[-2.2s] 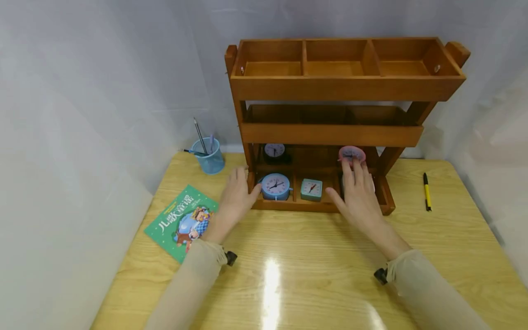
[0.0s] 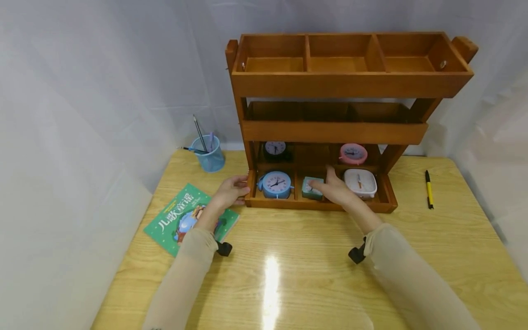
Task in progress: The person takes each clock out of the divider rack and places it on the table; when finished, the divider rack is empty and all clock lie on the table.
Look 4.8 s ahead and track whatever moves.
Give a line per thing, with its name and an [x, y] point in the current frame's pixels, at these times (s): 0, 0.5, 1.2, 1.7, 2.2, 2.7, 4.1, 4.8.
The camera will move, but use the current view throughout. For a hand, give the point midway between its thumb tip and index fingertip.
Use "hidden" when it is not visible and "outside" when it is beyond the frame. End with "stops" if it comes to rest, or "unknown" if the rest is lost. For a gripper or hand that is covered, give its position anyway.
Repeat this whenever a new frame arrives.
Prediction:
small square mint-green clock: [312, 187] [310, 187] [308, 190] [308, 189] [308, 187] [308, 187] [291, 192] [270, 212]
right hand: [311, 172] [307, 174] [304, 173] [307, 171] [305, 175] [301, 179] [291, 184] [270, 204]

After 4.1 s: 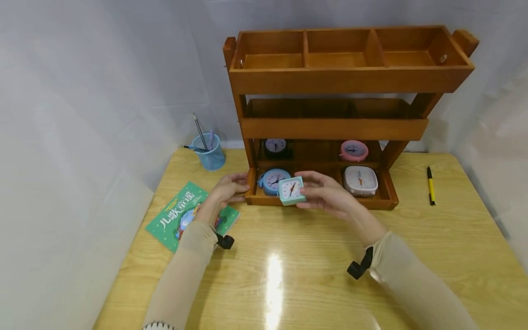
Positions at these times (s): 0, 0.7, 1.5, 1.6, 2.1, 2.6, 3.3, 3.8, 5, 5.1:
small square mint-green clock: [291, 190] [271, 210] [261, 219] stops
right hand: [291, 182] [270, 201] [259, 210] [259, 211] [258, 212] [259, 212] [260, 213] [268, 207] [345, 169] [345, 169]

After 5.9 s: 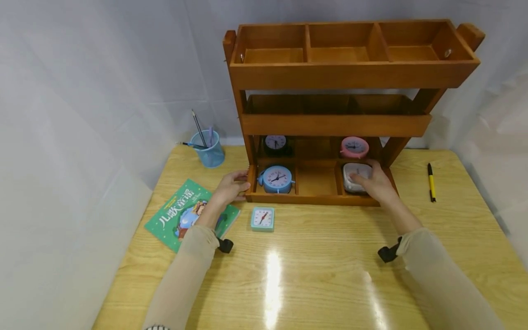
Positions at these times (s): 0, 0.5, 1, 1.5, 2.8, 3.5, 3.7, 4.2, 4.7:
white rounded-square clock: [358, 177] [358, 178] [358, 178] [358, 179] [359, 176] [360, 173] [359, 171] [350, 171] [331, 186]
right hand: [349, 166] [350, 164] [354, 163] [361, 166] [357, 166] [359, 164] [362, 162] [354, 164] [335, 177]

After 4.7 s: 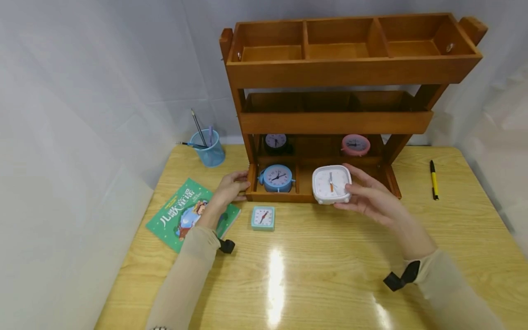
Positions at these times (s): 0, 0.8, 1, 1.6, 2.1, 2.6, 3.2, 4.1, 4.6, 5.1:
white rounded-square clock: [332, 184] [313, 210] [309, 215] [301, 220] [299, 221] stops
right hand: [336, 175] [315, 200] [311, 205] [303, 211] [300, 211] [300, 213] [300, 214] [308, 213] [296, 186] [276, 170]

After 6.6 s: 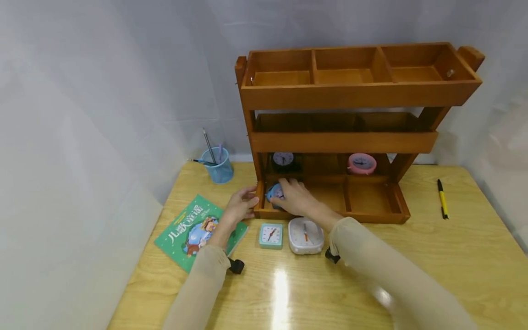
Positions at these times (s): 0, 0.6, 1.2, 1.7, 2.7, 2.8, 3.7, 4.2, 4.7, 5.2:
right hand: [268, 189] [267, 186] [266, 188] [266, 189] [268, 187] [268, 188] [265, 182] [269, 181] [273, 179] [288, 177]

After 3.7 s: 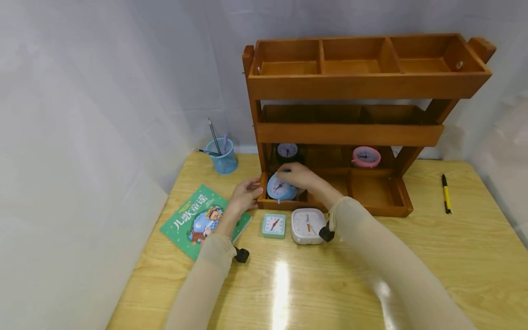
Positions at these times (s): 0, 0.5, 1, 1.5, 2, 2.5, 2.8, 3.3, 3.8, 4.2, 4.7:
round blue alarm clock: [281, 186] [282, 185] [282, 182] [292, 181] [308, 190] [332, 197] [344, 206] [353, 223] [350, 234] [347, 236] [348, 238]
right hand: [269, 173] [273, 173] [277, 170] [292, 168] [310, 176] [335, 185] [347, 193] [355, 211] [350, 221] [346, 225] [346, 226]

